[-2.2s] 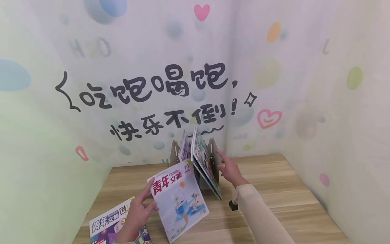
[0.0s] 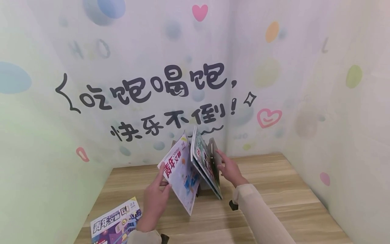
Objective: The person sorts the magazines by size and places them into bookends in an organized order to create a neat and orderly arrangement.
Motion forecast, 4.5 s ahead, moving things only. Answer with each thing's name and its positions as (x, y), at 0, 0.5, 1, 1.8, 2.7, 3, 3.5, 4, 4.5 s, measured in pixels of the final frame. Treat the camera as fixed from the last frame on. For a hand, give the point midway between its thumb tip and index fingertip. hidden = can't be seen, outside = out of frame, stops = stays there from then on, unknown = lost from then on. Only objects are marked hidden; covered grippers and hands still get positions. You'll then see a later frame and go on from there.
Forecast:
white magazine with red title: (182, 174) (184, 169) (185, 165) stops
left hand: (167, 173) (171, 166) (174, 161) (179, 159) (183, 161) (184, 161) (184, 161) (184, 162) (185, 168)

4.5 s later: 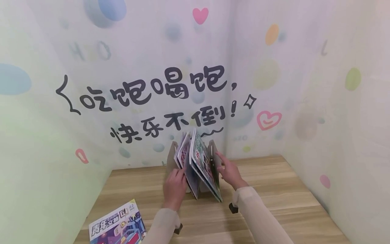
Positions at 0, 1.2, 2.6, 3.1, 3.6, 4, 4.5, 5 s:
left hand: (185, 170) (157, 193) (136, 211) (128, 217) (120, 221) (116, 225) (110, 228) unknown

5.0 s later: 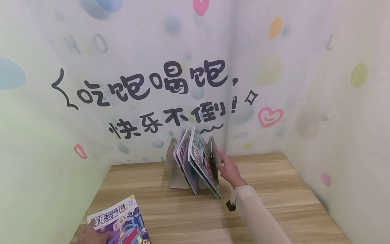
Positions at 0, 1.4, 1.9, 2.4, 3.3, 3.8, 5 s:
purple illustrated magazine: hidden (135, 225) (137, 222) (142, 219) (151, 220) (160, 216) (173, 208)

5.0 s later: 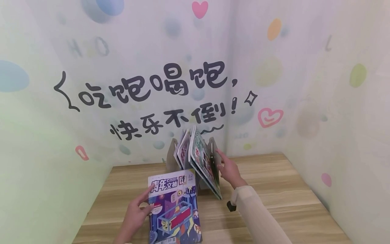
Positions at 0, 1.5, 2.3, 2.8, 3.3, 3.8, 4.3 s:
purple illustrated magazine: (174, 208) (180, 190) (180, 182) (181, 176) (181, 170) (180, 167) (180, 161)
left hand: (154, 194) (162, 187) (164, 182) (167, 177) (172, 172) (171, 168) (171, 161)

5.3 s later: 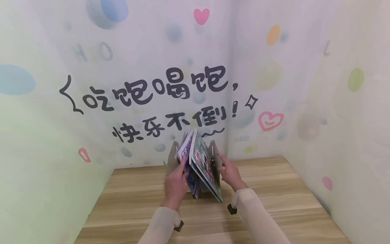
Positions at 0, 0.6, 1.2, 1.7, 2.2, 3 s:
left hand: (184, 164) (185, 165) (187, 165) (188, 168) (189, 167) (187, 174)

